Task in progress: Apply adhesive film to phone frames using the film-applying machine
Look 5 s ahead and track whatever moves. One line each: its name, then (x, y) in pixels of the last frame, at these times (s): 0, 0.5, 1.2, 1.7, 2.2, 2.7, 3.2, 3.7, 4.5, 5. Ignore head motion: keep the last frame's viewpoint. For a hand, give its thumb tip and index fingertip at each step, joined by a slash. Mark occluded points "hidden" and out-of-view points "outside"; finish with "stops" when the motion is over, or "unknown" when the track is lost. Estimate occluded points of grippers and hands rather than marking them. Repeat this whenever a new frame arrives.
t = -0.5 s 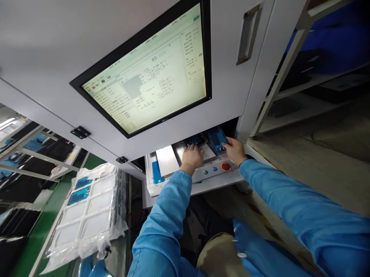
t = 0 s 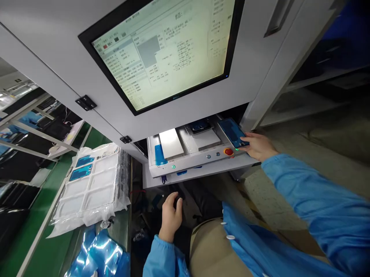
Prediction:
phone frame with dark patch: (223, 132) (219, 146) (148, 244) (146, 243) (153, 244) (156, 247) (164, 240) outside outside outside
blue film liner: hidden hidden (175, 226) (171, 224) (175, 226) (174, 219) (165, 203) (152, 183) outside hidden
left hand: (180, 199)/(181, 193) (184, 207)/(182, 200) (168, 226)/(165, 212) (168, 221)/(165, 213) (174, 224)/(170, 217) (170, 228)/(174, 218) (182, 232)/(175, 222) (101, 258)/(94, 257) (70, 274)/(68, 276) (97, 196)/(95, 193)

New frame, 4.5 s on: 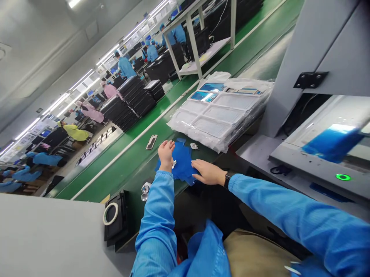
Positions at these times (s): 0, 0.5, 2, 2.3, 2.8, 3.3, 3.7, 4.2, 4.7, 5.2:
phone frame with dark patch: outside outside outside outside outside outside outside (335, 208) (329, 181) (312, 175)
phone frame with blue film: (203, 96) (203, 96) (217, 66) (221, 88) (262, 131) (342, 134) outside outside outside outside
left hand: (170, 141)/(168, 141) (206, 112)/(206, 108) (219, 79)/(220, 80) (222, 102)/(221, 92) (244, 148)/(262, 136) (317, 154)/(333, 141) outside outside outside (279, 154)/(283, 155)
right hand: (194, 176)/(194, 171) (328, 178)/(332, 178) (348, 169)/(358, 166) outside outside outside outside (366, 219)/(347, 206) (354, 196)/(329, 181) (347, 193)/(322, 187)

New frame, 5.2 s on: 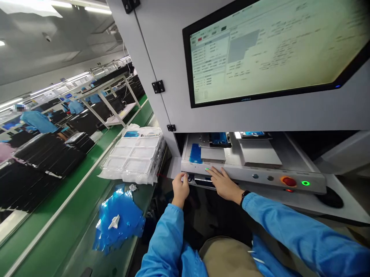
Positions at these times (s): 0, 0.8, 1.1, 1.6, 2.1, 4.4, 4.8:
phone frame with dark patch: (203, 181) (174, 217) (176, 224) (179, 226) (177, 216) (68, 239) (58, 244)
blue film liner: hidden (185, 216) (188, 225) (191, 226) (187, 215) hidden (162, 207)
left hand: (185, 175)/(187, 174) (182, 216)/(181, 207) (185, 227)/(184, 213) (186, 228)/(185, 212) (188, 216)/(186, 210) (94, 210)/(97, 208) (147, 207)/(151, 204)
right hand: (218, 184)/(212, 185) (191, 226)/(190, 226) (200, 241)/(195, 239) (204, 238)/(199, 231) (205, 248)/(203, 255) unknown

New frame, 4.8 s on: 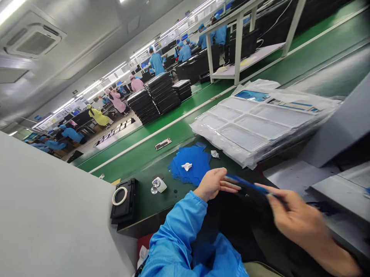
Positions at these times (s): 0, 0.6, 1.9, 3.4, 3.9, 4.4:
phone frame with blue film: (295, 105) (295, 105) (346, 73) outside outside hidden
blue film liner: (249, 185) (197, 159) hidden hidden hidden hidden
left hand: (228, 171)/(229, 171) (200, 146)/(191, 134) (331, 89)/(322, 83) (304, 180)/(296, 174) outside unknown
right hand: (270, 197)/(263, 188) (325, 217)/(324, 211) outside unknown

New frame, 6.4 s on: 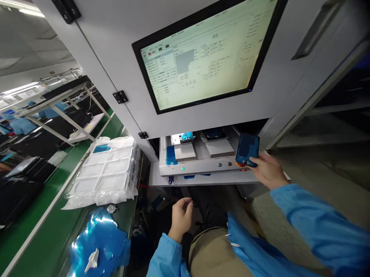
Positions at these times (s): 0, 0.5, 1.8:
phone frame with blue film: hidden (181, 198) (189, 215)
blue film liner: hidden (181, 198) (186, 209)
left hand: (193, 202)/(192, 200) (184, 199)/(180, 193) (182, 218)/(188, 210)

